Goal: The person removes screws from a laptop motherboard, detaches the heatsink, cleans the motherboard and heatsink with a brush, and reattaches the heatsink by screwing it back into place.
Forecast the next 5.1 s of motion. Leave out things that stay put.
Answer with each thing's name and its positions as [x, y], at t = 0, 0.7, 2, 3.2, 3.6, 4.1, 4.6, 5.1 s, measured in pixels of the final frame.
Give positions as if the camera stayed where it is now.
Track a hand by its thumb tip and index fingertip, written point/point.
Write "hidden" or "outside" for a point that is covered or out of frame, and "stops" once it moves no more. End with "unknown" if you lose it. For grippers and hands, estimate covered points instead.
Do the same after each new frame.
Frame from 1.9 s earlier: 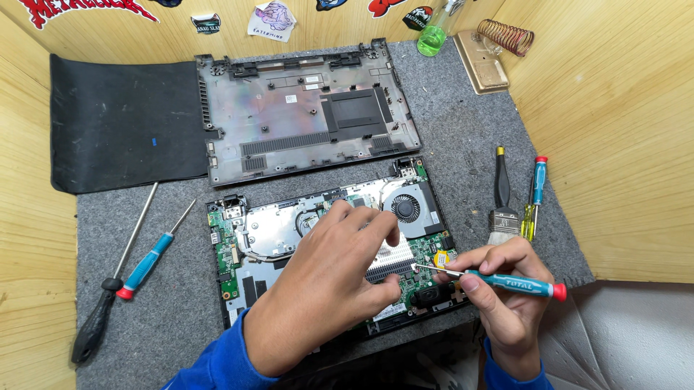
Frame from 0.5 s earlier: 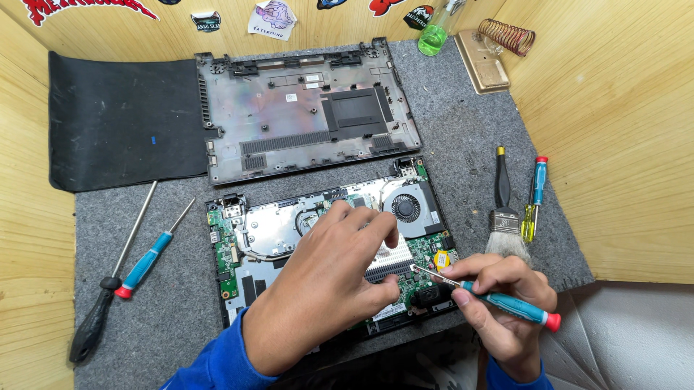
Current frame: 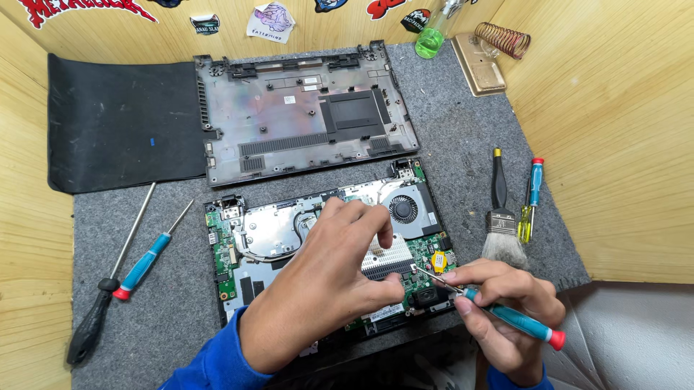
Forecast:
teal precision screwdriver with red cap: [501, 312] [499, 260] [474, 249] [550, 129] [535, 185] [514, 168] stops
silver ribbed heatsink plate: [386, 256] [404, 249] [413, 255] [458, 128] stops
black-handled brush with yellow tip: [500, 212] [500, 212] [500, 212] [500, 212] [500, 212] [503, 202] [523, 239] [380, 268]
left hand: [395, 283]/[381, 253] [400, 279]/[393, 252] [411, 287]/[408, 255] [327, 188]/[323, 169] [340, 196]/[331, 168] [338, 197]/[328, 170] [342, 215]/[343, 189] [339, 251]/[345, 192]
right hand: [463, 299]/[482, 302] [474, 256]/[461, 247] [432, 246]/[433, 261] [523, 120]/[524, 132] [532, 191]/[540, 163] [497, 194]/[520, 198] [541, 251]/[547, 204] [395, 272]/[378, 257]

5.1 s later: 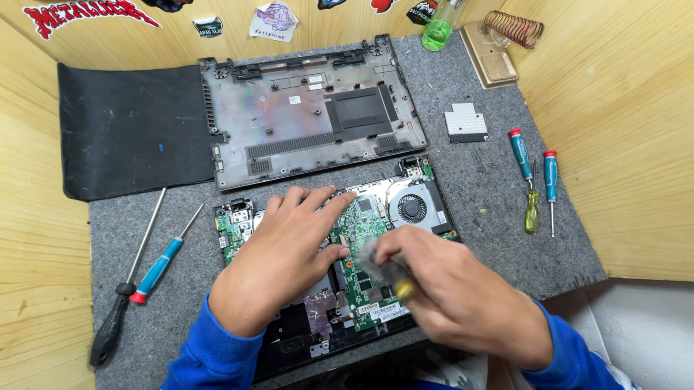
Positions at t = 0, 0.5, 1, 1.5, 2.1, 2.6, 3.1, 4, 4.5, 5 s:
black-handled brush with yellow tip: [388, 271] [402, 297] [403, 301] [366, 266] [377, 312] [518, 252] [391, 171] [370, 189] [371, 237] [362, 254]
left hand: [347, 253]/[352, 193] [345, 253]/[331, 189] [341, 253]/[333, 189] [340, 252]/[328, 194] [339, 250]/[336, 190] [344, 244]/[339, 189] [324, 225]/[318, 195] [315, 220]/[319, 194] [312, 218]/[313, 190] [309, 218]/[310, 195]
right hand: [403, 276]/[386, 261] [431, 305]/[391, 311] [420, 303]/[399, 314] [397, 267]/[357, 266] [394, 317]/[375, 297] [497, 252]/[503, 242] [378, 179]/[387, 169] [348, 203]/[328, 156] [362, 263]/[356, 262] [355, 260]/[336, 268]

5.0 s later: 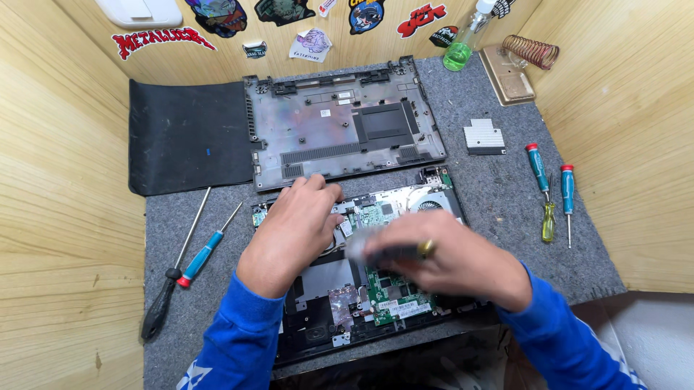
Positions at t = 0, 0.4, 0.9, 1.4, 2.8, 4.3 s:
black-handled brush with yellow tip: [385, 251] [399, 197] [395, 236] [396, 262] [509, 243] [409, 257]
left hand: [336, 220]/[338, 199] [337, 214]/[336, 208] [361, 296]/[353, 252] [354, 279]/[350, 245] [379, 215]/[387, 193] [355, 215]/[377, 202]
right hand: [380, 254]/[363, 261] [394, 193]/[382, 182] [374, 229]/[381, 228] [380, 259]/[377, 266] [471, 228]/[477, 233] [396, 257]/[386, 250]

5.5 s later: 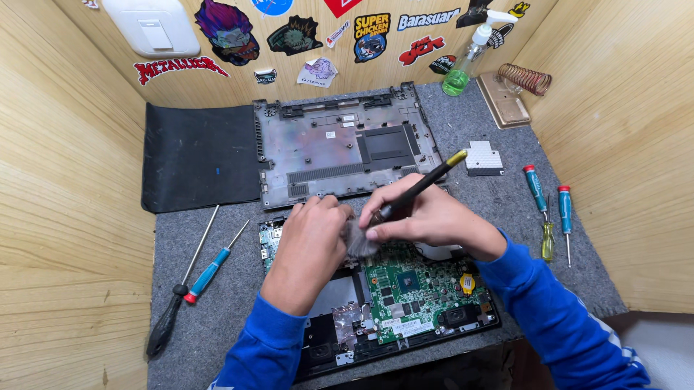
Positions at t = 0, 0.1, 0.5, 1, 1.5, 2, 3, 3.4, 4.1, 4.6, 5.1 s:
black-handled brush with yellow tip: [399, 205] [388, 191] [393, 185] [373, 191] [400, 170] [371, 182] [364, 197] [394, 184] [376, 244] [389, 215] [386, 213]
left hand: [338, 226]/[347, 222] [331, 225]/[348, 221] [325, 222]/[337, 220] [317, 220]/[332, 213] [347, 220]/[366, 219] [335, 219]/[354, 214] [324, 219]/[344, 208] [355, 219]/[363, 223] [325, 203]/[336, 205] [338, 252]/[339, 231] [343, 249]/[341, 243]
right hand: [365, 236]/[359, 228] [381, 203]/[377, 196] [386, 208]/[389, 202] [371, 212]/[370, 208] [382, 204]/[374, 191] [381, 205]/[380, 193] [374, 214]/[367, 201] [369, 221]/[365, 200] [382, 248]/[367, 251] [381, 212]/[380, 209] [380, 210]/[378, 205]

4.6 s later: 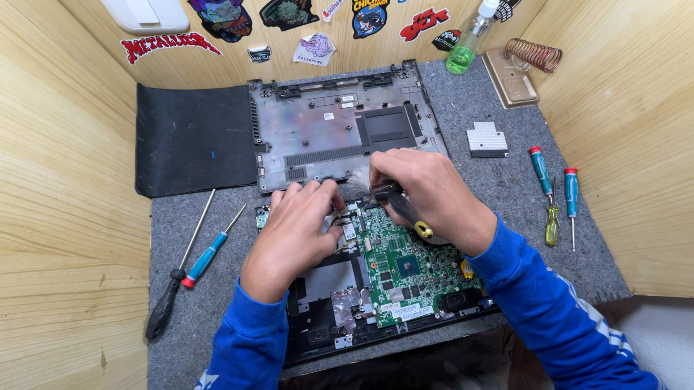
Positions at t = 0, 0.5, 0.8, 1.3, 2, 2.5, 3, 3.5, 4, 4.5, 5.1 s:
black-handled brush with yellow tip: [389, 196] [386, 194] [385, 194] [384, 194] [411, 340] [374, 377] [459, 319] [537, 271] [482, 296] [422, 249] [585, 253]
left hand: [337, 234]/[338, 213] [342, 232]/[340, 225] [342, 241]/[339, 230] [338, 228]/[341, 227] [336, 230]/[339, 217] [354, 221]/[343, 209] [355, 218]/[343, 208] [355, 219]/[345, 210] [355, 218]/[345, 208] [356, 219]/[344, 209] [435, 213]/[439, 186]
right hand: [381, 193]/[380, 190] [380, 191]/[378, 186] [378, 190]/[375, 185] [375, 191]/[372, 184] [398, 334]/[400, 334] [355, 387]/[370, 366] [462, 293]/[454, 282] [512, 249]/[526, 247] [452, 277]/[463, 272] [398, 247]/[406, 246] [536, 245]/[540, 233]

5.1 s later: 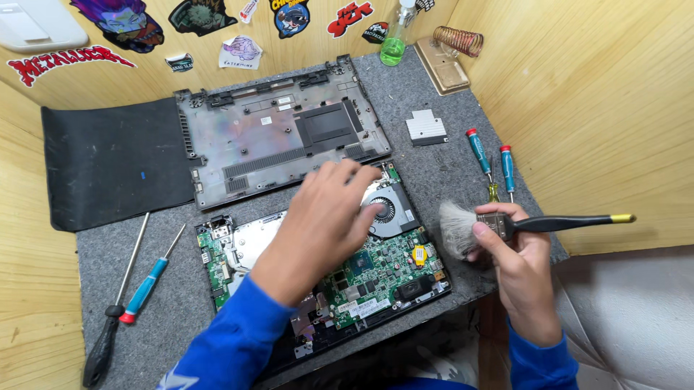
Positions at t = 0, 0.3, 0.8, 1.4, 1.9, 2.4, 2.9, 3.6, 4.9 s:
silver ribbed heatsink plate: [426, 128] [426, 128] [428, 128] [360, 189] [367, 236] [374, 240] [344, 226] [314, 229] [331, 264]
black-handled brush with yellow tip: [518, 225] [513, 242] [514, 243] [492, 256] [426, 251] [416, 266] [422, 261] [487, 206] [437, 205]
left hand: [376, 207]/[377, 180] [422, 159]/[428, 113] [421, 144]/[437, 109] [362, 212]/[370, 159] [364, 266]/[365, 219] [353, 276]/[384, 236] [325, 257]/[332, 220] [290, 245]/[317, 227] [300, 283]/[317, 260]
right hand: [475, 225]/[478, 212] [471, 233]/[478, 221] [472, 234]/[476, 224] [450, 256]/[452, 240] [433, 251]/[396, 228] [422, 266]/[390, 246] [428, 265]/[385, 241] [472, 197]/[470, 172] [352, 251]/[351, 224]

